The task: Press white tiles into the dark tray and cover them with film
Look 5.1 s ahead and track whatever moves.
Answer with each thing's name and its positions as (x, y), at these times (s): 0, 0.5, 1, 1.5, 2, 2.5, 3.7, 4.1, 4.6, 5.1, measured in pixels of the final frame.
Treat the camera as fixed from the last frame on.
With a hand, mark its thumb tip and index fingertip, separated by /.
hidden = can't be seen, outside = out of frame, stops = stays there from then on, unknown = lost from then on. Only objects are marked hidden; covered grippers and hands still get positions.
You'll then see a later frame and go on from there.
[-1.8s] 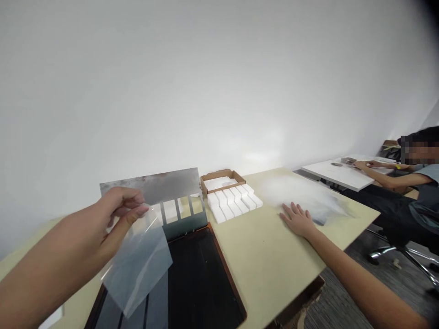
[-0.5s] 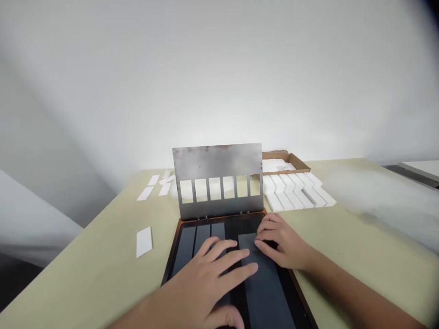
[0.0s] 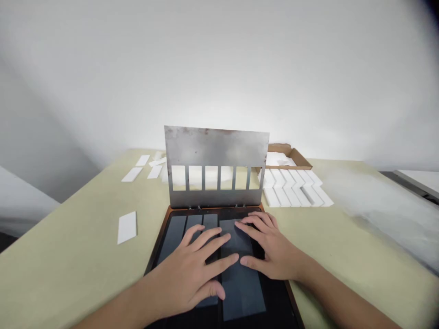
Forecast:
translucent film strip: (233, 268) (235, 265) (235, 261) (230, 254) (230, 265) (231, 259) (222, 261) stops
translucent film strip: (250, 266) (254, 265) (255, 255) (262, 258) (258, 263) (250, 258) (249, 257) (248, 258) (235, 263) (235, 263)
left hand: (224, 287)/(236, 258) (228, 285)/(239, 264) (222, 277)/(234, 267) (225, 281)/(235, 262) (225, 291)/(236, 259) (225, 284)/(233, 251) (178, 256)/(194, 225) (180, 254)/(194, 222) (162, 236)/(172, 202) (129, 235)/(135, 213)
right hand: (242, 264)/(235, 226) (247, 272)/(237, 223) (251, 268)/(240, 222) (262, 269)/(246, 221) (254, 255)/(245, 229) (250, 249)/(245, 225) (250, 242)/(242, 221) (242, 267)/(229, 239) (242, 264)/(230, 235) (251, 235)/(240, 214)

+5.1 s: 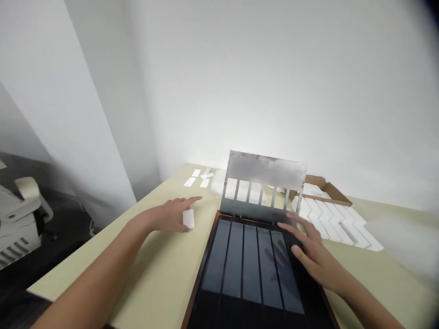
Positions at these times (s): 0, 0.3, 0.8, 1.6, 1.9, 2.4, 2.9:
hinged slotted metal plate: (261, 187) (261, 187) (265, 195) (263, 199) (255, 266) (257, 281) (259, 241)
white rectangular tile: (189, 218) (191, 219) (196, 202) (202, 202) (201, 204) (222, 245) (219, 244)
left hand: (189, 223)/(193, 208) (192, 223)/(195, 212) (198, 208)/(201, 194) (203, 206)/(204, 193) (204, 206)/(204, 193) (215, 260)/(240, 222) (209, 259)/(238, 225)
right hand: (291, 247)/(281, 227) (278, 167)/(281, 154) (299, 177)/(288, 177) (311, 192)/(290, 184) (323, 317)/(291, 283) outside/(290, 320) (311, 233)/(301, 226)

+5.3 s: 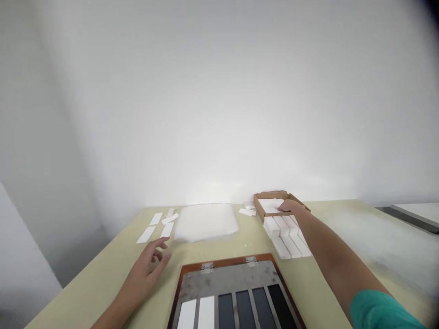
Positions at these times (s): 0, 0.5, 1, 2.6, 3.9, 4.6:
white rectangular tile: hidden hidden hidden hidden (204, 303) (233, 323)

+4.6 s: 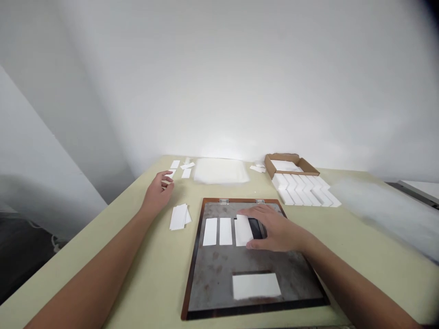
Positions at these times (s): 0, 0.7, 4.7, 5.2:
right hand: (249, 248)/(238, 215) (271, 246)/(259, 212) (265, 243)/(257, 219) (263, 240)/(256, 217)

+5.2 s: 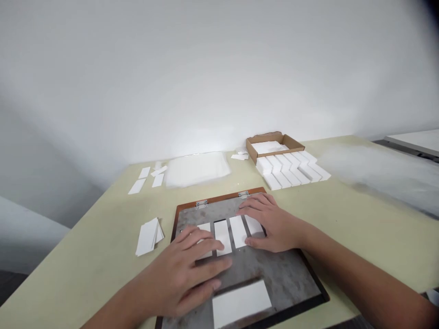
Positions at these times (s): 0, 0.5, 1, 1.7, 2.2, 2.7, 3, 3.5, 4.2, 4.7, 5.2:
left hand: (211, 277)/(231, 267) (211, 266)/(229, 259) (214, 269)/(232, 257) (214, 268)/(232, 258) (215, 269)/(230, 255) (217, 270)/(229, 252) (217, 269)/(230, 252) (199, 253)/(209, 240) (193, 249)/(202, 216) (193, 247)/(203, 220) (184, 237)/(196, 223)
right hand: (249, 243)/(237, 217) (247, 237)/(238, 220) (246, 237)/(238, 220) (251, 223)/(242, 217) (253, 223)/(245, 218) (256, 224)/(253, 220) (256, 226)/(252, 221) (256, 220)/(252, 217) stops

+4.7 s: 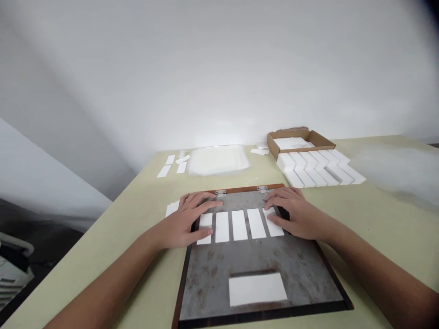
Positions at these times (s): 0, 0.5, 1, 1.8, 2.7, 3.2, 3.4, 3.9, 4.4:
left hand: (212, 229)/(222, 206) (205, 218)/(216, 208) (199, 223)/(203, 226) (188, 246)/(203, 238) (249, 298)/(259, 281) (244, 253)/(247, 239) (244, 248)/(246, 242) (261, 302)/(264, 272) (254, 291)/(262, 289)
right hand: (272, 216)/(269, 214) (272, 214)/(269, 212) (270, 210)/(269, 209) (268, 206)/(268, 208) (272, 195)/(267, 197) (261, 232)/(265, 239) (261, 232)/(266, 239) (286, 188)/(270, 199) (321, 162)/(307, 160)

